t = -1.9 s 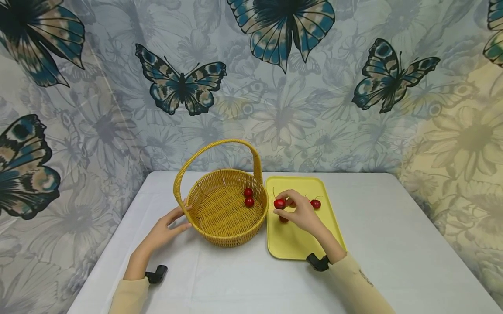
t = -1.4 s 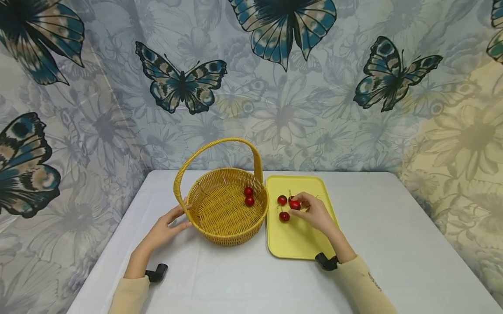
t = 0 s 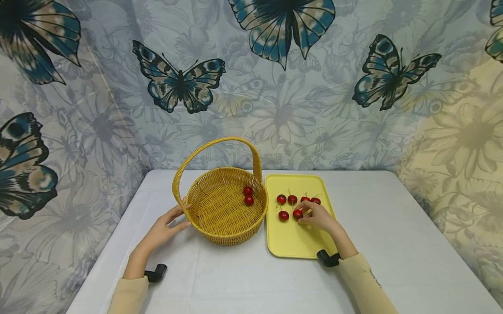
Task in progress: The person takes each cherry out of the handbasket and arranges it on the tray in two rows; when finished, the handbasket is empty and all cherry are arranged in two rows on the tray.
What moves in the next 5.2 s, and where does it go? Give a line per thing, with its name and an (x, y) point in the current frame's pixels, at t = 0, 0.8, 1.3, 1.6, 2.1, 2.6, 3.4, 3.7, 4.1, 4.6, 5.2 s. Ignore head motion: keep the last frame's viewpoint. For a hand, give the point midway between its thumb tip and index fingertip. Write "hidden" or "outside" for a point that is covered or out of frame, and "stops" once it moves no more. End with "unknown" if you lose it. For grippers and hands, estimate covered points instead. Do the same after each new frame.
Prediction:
right hand: (305, 216) (305, 217) (307, 211) (304, 207) (284, 197) (258, 194) (250, 197) (250, 199) (247, 205) (243, 205) (243, 203)

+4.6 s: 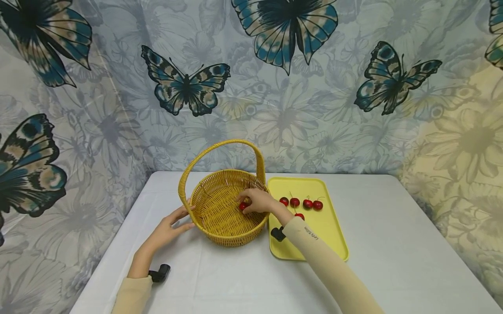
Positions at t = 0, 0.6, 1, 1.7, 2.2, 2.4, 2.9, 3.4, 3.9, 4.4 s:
red cherry: (244, 206) (244, 205) (248, 204) (266, 203) (281, 205) (288, 205) (302, 211) (311, 214) (312, 219) (313, 221)
right hand: (246, 207) (246, 205) (251, 205) (269, 205) (287, 206) (292, 207) (306, 212) (316, 214) (317, 219) (317, 222)

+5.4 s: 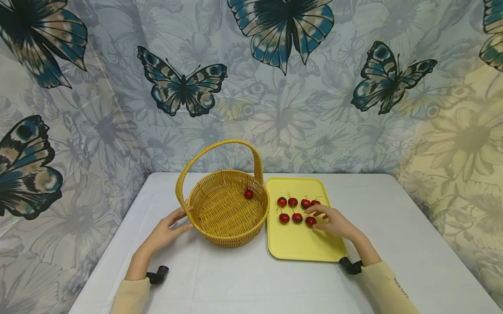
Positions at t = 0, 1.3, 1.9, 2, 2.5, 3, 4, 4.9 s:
right hand: (316, 219) (272, 191) (254, 192) (254, 192) (253, 193) (251, 197) (248, 201) (247, 198)

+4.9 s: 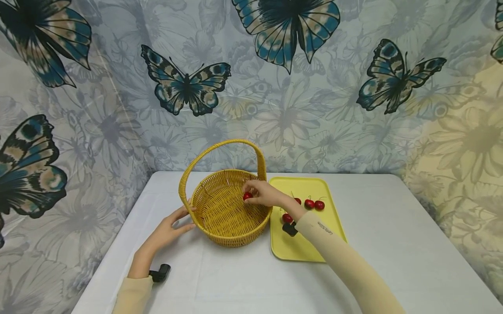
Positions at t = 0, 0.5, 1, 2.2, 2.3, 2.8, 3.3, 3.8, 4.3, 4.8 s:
red cherry: (247, 197) (250, 197) (260, 197) (303, 206) (306, 208) (320, 211) (326, 217) (326, 222) stops
right hand: (250, 197) (252, 200) (264, 199) (306, 210) (310, 210) (325, 213) (331, 220) (332, 225) stops

